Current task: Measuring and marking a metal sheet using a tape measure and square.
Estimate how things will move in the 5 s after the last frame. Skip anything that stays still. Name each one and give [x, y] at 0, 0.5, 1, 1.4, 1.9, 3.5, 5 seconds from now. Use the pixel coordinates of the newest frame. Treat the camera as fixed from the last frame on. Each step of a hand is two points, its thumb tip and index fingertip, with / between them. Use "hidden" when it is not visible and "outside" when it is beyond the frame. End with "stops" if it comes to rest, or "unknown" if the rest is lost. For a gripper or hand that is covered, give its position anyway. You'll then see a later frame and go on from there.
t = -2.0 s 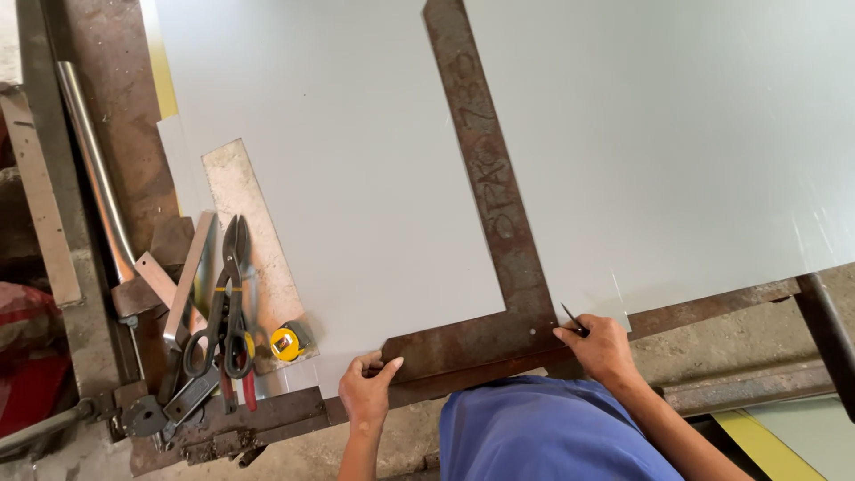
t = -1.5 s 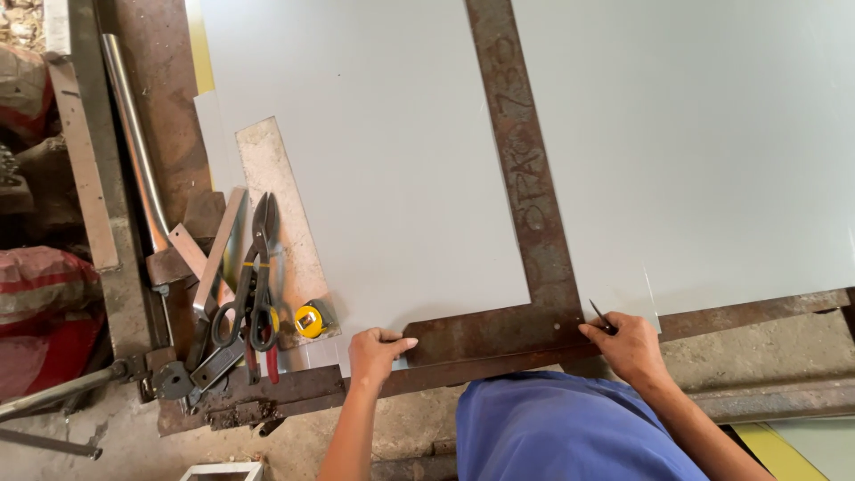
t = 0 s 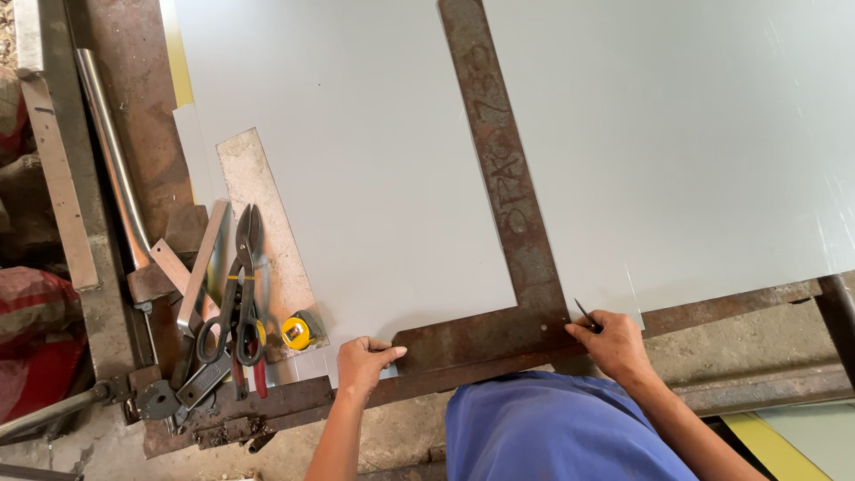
pointed metal scriber: [588, 317] [587, 316] [585, 317] [585, 315] [586, 319] [589, 320] [424, 70]
right hand: [570, 328]/[577, 327] [569, 327]/[578, 325] [569, 327]/[579, 326] [569, 326]/[578, 325] [568, 328]/[578, 328] [570, 331]/[581, 332] [427, 74]/[426, 68]

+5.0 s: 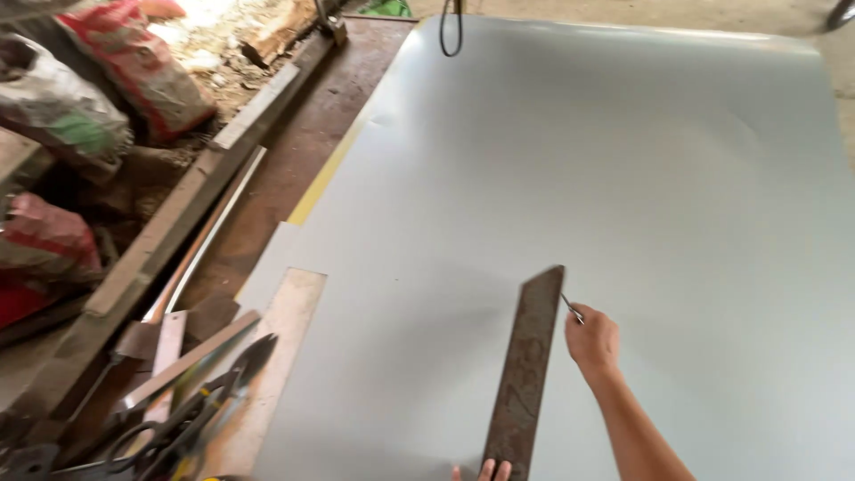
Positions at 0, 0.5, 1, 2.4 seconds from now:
rusty steel L-square: hidden hidden [526, 456] outside
pointed metal scriber: [573, 310] [593, 292] [588, 297] hidden
right hand: [575, 316]/[574, 309] [601, 302]/[594, 293] [598, 311]/[590, 301] outside

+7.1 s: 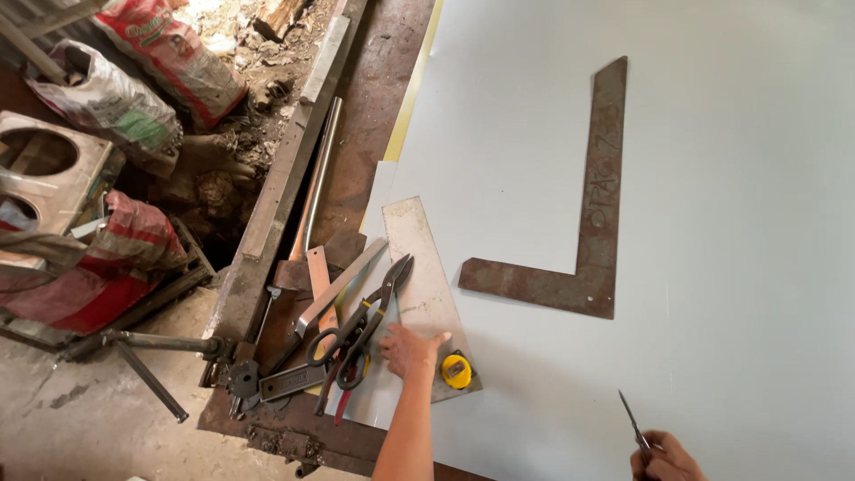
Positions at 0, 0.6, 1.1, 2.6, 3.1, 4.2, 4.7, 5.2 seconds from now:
pointed metal scriber: hidden [499, 353] [686, 377] outside outside [716, 467] [707, 469] [710, 475]
tapered sheet-metal template: [426, 291] [432, 311] [425, 324] [688, 341] stops
yellow tape measure: [457, 370] [487, 371] [667, 401] outside outside [612, 448] stops
left hand: [446, 336]/[397, 331] [434, 347]/[423, 364] [434, 358]/[466, 371] outside outside [595, 437]/[576, 421] [600, 436]/[573, 418] [601, 437]/[569, 417]

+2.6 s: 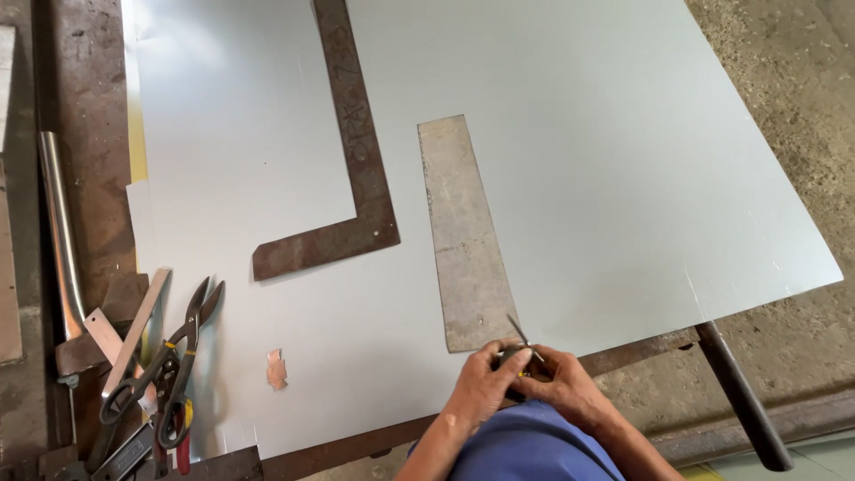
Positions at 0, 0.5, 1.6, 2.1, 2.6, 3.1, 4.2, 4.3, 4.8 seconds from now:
pointed metal scriber: [524, 338] [517, 387] [543, 314] [538, 320] stops
yellow tape measure: [514, 367] [489, 410] [474, 345] stops
left hand: [514, 343]/[520, 343] [482, 382]/[486, 386] [445, 349]/[429, 344] stops
right hand: [523, 372]/[522, 355] [505, 414]/[503, 407] [534, 336]/[541, 335] [531, 340]/[538, 342] stops

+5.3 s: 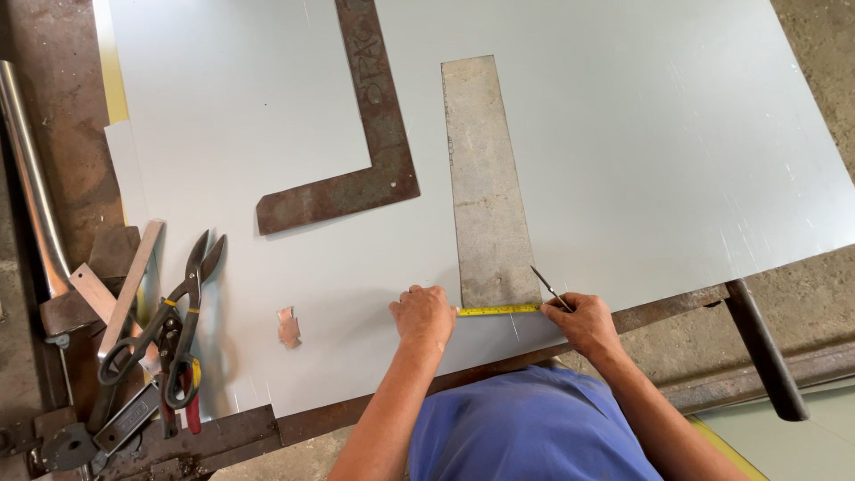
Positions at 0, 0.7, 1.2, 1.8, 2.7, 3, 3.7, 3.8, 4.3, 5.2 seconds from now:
pointed metal scriber: [550, 289] [549, 291] [555, 286] [554, 287] [558, 283] [558, 280] [548, 281] [542, 281] [574, 281] [578, 280]
yellow tape measure: [481, 311] [482, 313] [482, 312] [481, 311] [481, 311] [481, 309] [494, 301] [496, 303] [488, 309] [485, 314]
left hand: [457, 310]/[436, 306] [459, 308]/[434, 301] [460, 307]/[438, 307] [458, 306]/[436, 307] [456, 306]/[437, 305] [457, 306]/[437, 307] [468, 292]/[456, 296] [472, 292]/[462, 294] [454, 312]/[426, 312] [445, 318]/[407, 321]
right hand: [546, 307]/[548, 308] [544, 309]/[548, 311] [549, 305]/[552, 306] [548, 303]/[552, 303] [549, 298]/[554, 298] [550, 294]/[556, 297] [544, 301]/[552, 288] [539, 299]/[547, 285] [565, 300]/[579, 300] [562, 302]/[586, 301]

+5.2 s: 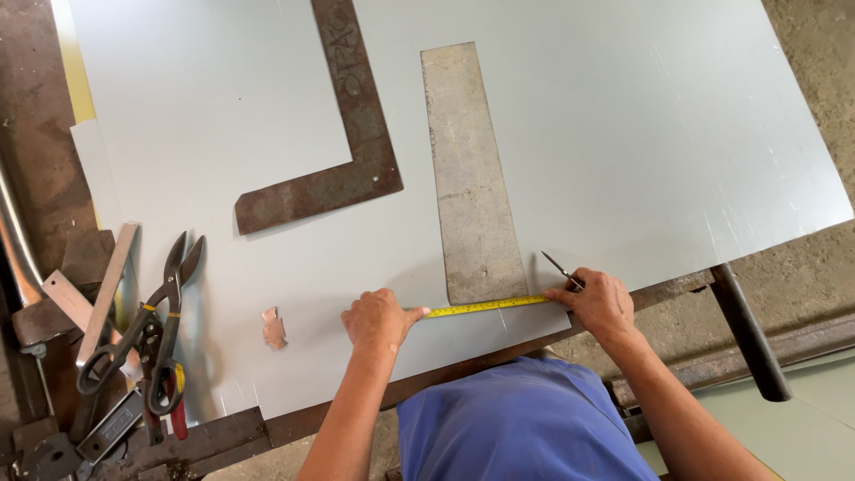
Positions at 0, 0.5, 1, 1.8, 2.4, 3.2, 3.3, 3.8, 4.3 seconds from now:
pointed metal scriber: [562, 271] [561, 273] [561, 270] [560, 277] [540, 308] [491, 328] [490, 331] [515, 328] [515, 330]
left hand: [431, 314]/[392, 318] [443, 312]/[406, 311] stops
right hand: [547, 294]/[571, 292] [546, 296]/[570, 293] [546, 295]/[570, 291] [546, 293]/[571, 288] [542, 311]/[540, 297] [494, 334]/[498, 333] [494, 336]/[497, 334] [521, 335]/[528, 340] [523, 334]/[532, 341]

